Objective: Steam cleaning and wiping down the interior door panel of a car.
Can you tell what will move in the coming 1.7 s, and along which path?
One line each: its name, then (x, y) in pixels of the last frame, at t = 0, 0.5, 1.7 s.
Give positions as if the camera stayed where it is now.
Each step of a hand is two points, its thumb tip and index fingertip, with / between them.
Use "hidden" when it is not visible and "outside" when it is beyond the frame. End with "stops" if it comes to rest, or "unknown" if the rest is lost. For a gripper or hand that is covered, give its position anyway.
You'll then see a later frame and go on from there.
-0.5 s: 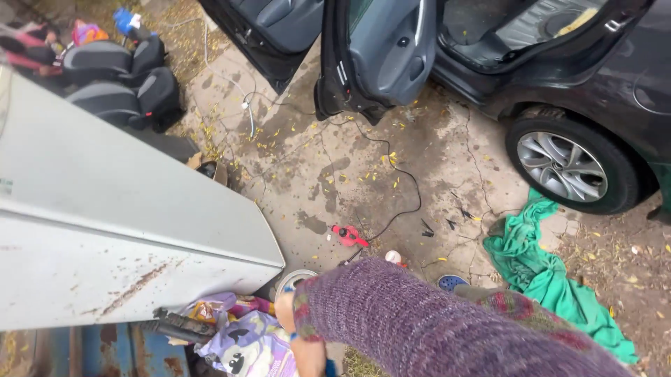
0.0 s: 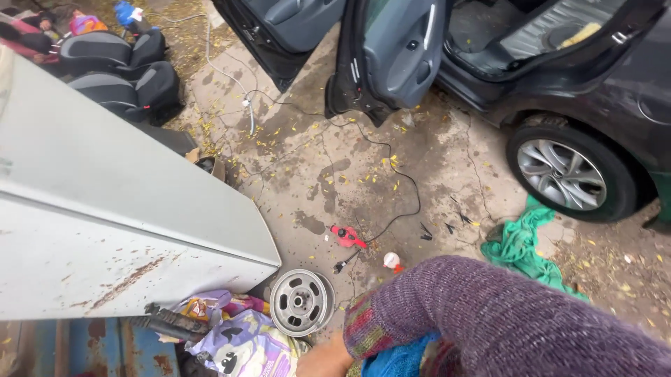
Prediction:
right hand: outside/(315, 376) (311, 347)/(307, 338) (525, 151)/(490, 131)

